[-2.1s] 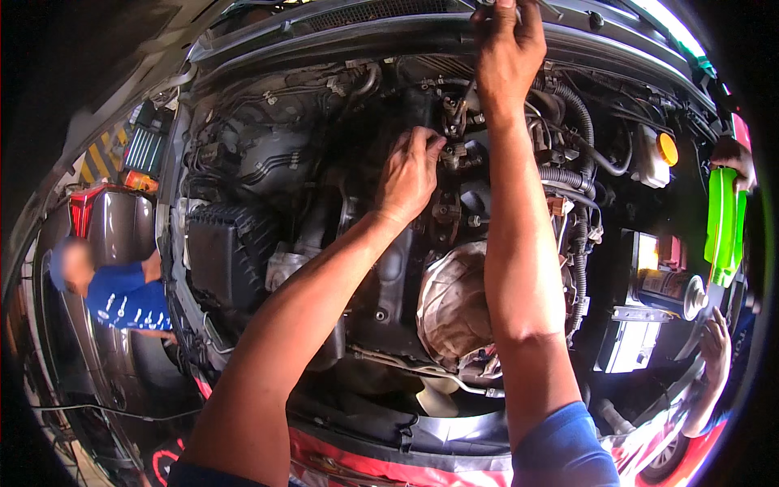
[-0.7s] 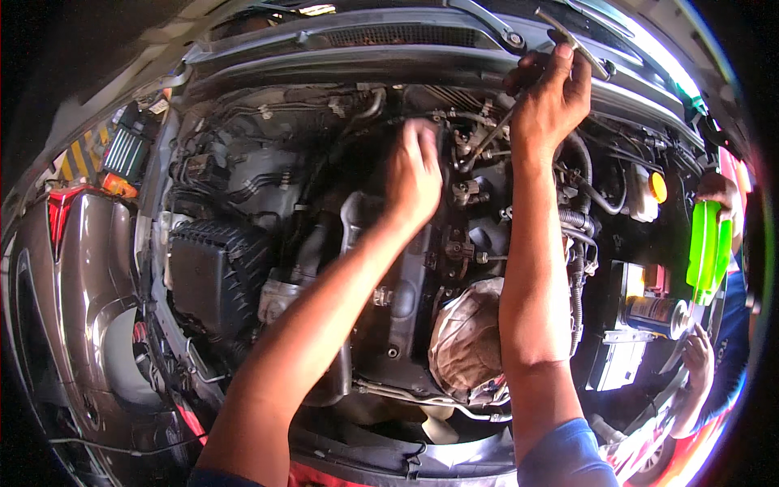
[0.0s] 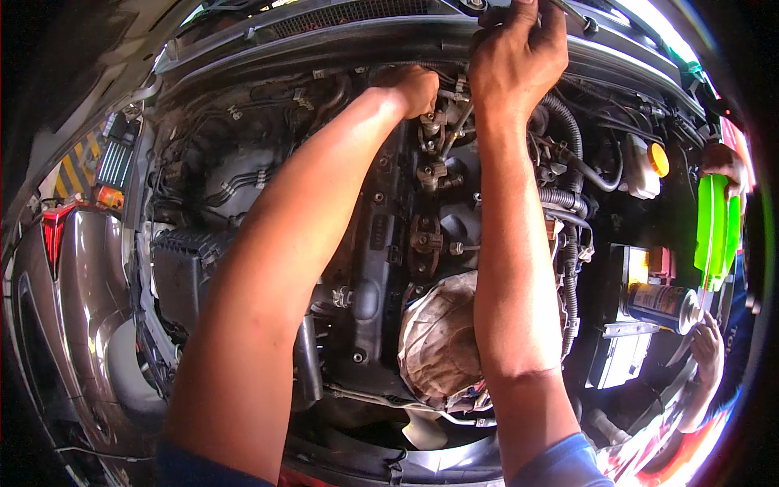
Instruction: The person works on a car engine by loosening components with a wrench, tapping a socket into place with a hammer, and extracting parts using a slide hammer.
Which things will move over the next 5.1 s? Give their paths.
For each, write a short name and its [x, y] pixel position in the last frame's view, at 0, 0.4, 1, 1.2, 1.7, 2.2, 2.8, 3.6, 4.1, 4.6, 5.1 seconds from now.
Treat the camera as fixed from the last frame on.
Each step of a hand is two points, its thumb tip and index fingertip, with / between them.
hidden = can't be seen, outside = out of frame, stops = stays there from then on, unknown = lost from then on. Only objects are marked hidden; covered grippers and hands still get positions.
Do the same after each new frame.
T-handle socket wrench: [470, 110] [472, 105] [467, 113] [463, 116] [479, 103] [546, 404] outside outside outside outside [396, 483]
small metal bolt: hidden hidden hidden hidden [399, 219] [382, 243] hidden hidden hidden hidden outside
left hand: [427, 104]/[425, 99] [424, 102]/[428, 101] [430, 107]/[423, 100] [404, 163]/[389, 157] [404, 226]/[390, 220] [391, 256]/[388, 249] outside outside outside outside outside
right hand: outside outside outside outside outside [543, 481]/[563, 448] outside outside outside outside outside/[335, 486]

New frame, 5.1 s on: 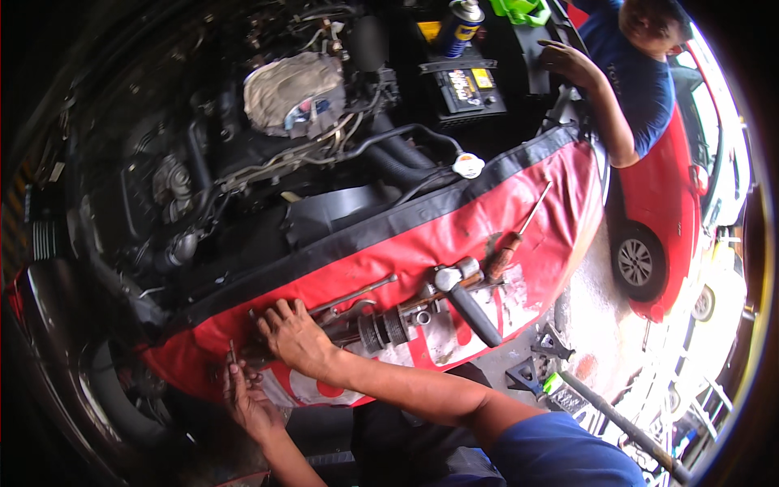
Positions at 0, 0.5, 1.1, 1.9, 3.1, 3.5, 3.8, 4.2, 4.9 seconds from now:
small metal bolt: [232, 352] [316, 195] hidden hidden hidden hidden hidden hidden hidden
left hand: [230, 368]/[230, 354] [307, 196]/[315, 191] outside [259, 61]/[250, 58] [254, 42]/[253, 35] stops
right hand: [274, 335]/[265, 317] [538, 125]/[540, 127] [537, 132]/[540, 135] [538, 128]/[541, 133] [548, 139]/[551, 141] stops

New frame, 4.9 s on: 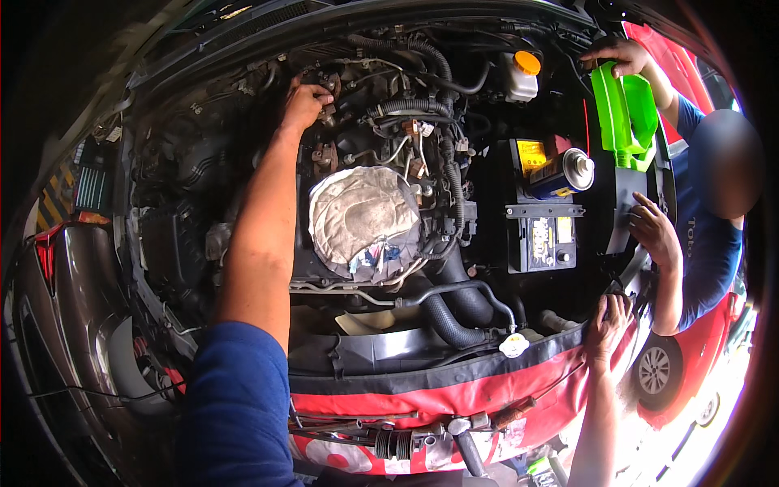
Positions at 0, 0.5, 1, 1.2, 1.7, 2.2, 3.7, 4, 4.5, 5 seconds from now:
left hand: [331, 98]/[328, 91] [331, 97]/[330, 88] [329, 97]/[328, 90] [330, 97]/[328, 89] [330, 97]/[328, 90] [329, 96]/[327, 90] [331, 100]/[326, 90] [330, 103]/[325, 93] [331, 106]/[325, 95] [319, 71]/[309, 75]

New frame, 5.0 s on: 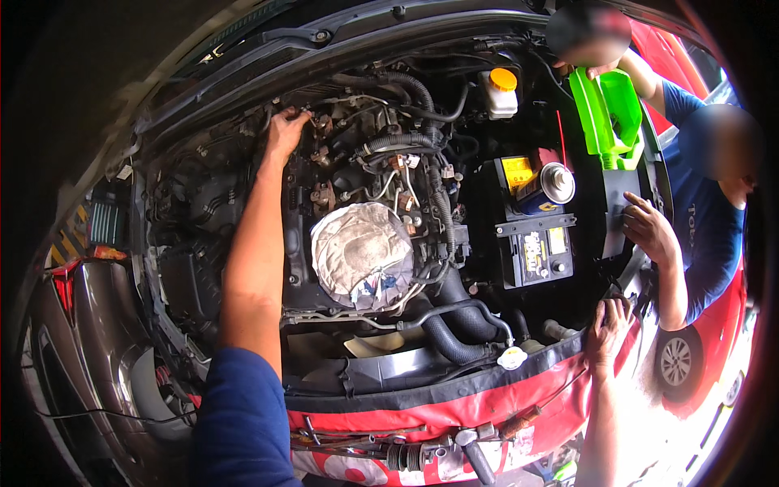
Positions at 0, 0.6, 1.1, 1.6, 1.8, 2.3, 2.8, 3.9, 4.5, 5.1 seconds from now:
small metal bolt: [304, 112] [487, 112] hidden hidden hidden hidden hidden hidden hidden hidden
rusty injector clamp: [321, 123] [321, 123] [321, 123] [321, 123] [321, 123] [323, 125] [320, 122] [327, 121] [324, 117] [301, 102]
left hand: [310, 112]/[302, 116] [489, 104]/[493, 82] [620, 112]/[617, 110] [388, 77]/[381, 79] [321, 132]/[305, 135] [335, 134]/[313, 136] [332, 123]/[305, 124] [314, 127]/[319, 110] [311, 124]/[315, 105] [295, 113]/[286, 105]

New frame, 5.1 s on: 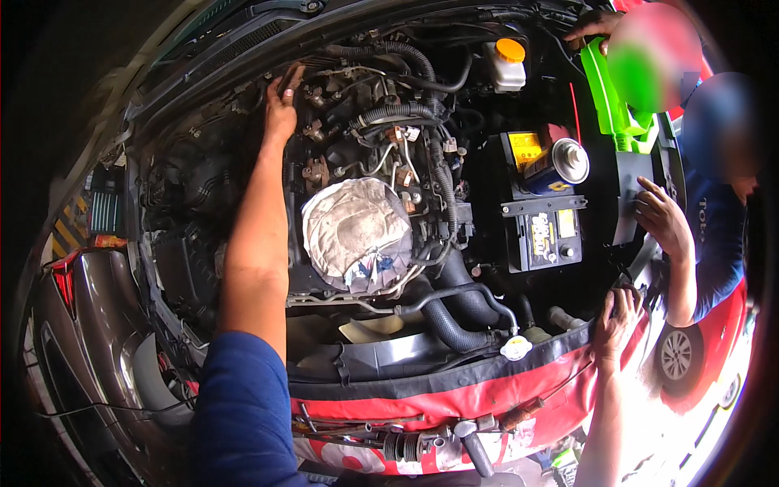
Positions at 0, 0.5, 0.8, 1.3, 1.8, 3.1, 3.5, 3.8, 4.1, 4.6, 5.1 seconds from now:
slide hammer with ribbed weight: [372, 441] [372, 441] [372, 441] hidden hidden [376, 426] [346, 441] [347, 448] [363, 458] [419, 419] [480, 169]
rusty injector clamp: [293, 75] [328, 142] [520, 146] hidden hidden hidden hidden hidden hidden hidden hidden
left hand: [288, 87]/[278, 79] [312, 164]/[328, 150] [530, 178]/[512, 131] [627, 85]/[624, 73] [643, 103]/[636, 86] [316, 434]/[306, 425] [311, 452]/[304, 446] [311, 460]/[300, 453] [305, 477]/[295, 474] [318, 400]/[308, 395] [294, 171]/[282, 155]
right hand: [611, 296]/[612, 294] [606, 292]/[610, 289] [601, 291]/[605, 289] [598, 293]/[604, 291] [599, 293]/[605, 288] [414, 450]/[404, 437] [407, 454]/[399, 433] [434, 480]/[473, 462] [455, 469]/[442, 446] outside unknown

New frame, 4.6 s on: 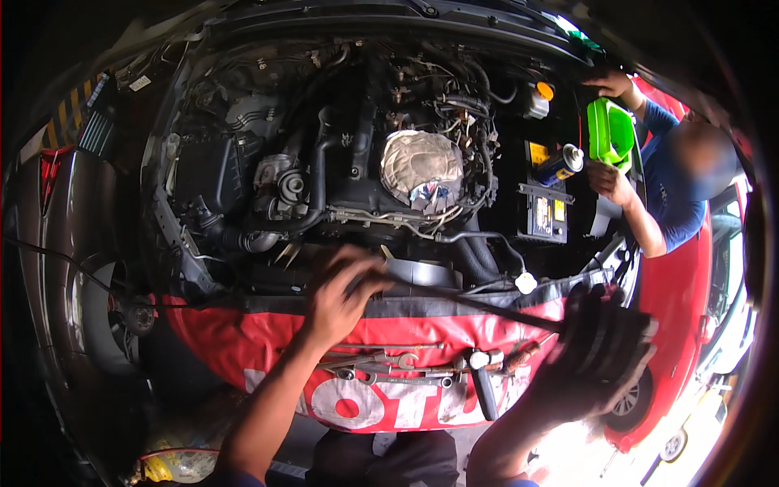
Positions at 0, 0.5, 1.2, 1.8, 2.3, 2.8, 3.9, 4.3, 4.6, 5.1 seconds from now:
slide hammer with ribbed weight: [475, 304] [554, 128] [461, 31] [442, 33] hidden hidden [395, 42] [399, 49] [404, 42] [414, 46]
left hand: [378, 284]/[377, 272] [404, 103]/[389, 92] [387, 113]/[364, 107] [385, 112]/[365, 106] [385, 112]/[366, 106] [386, 108]/[365, 96] [402, 70]/[398, 84] stops
right hand: [606, 332]/[625, 308] [697, 154]/[682, 128] outside outside unknown

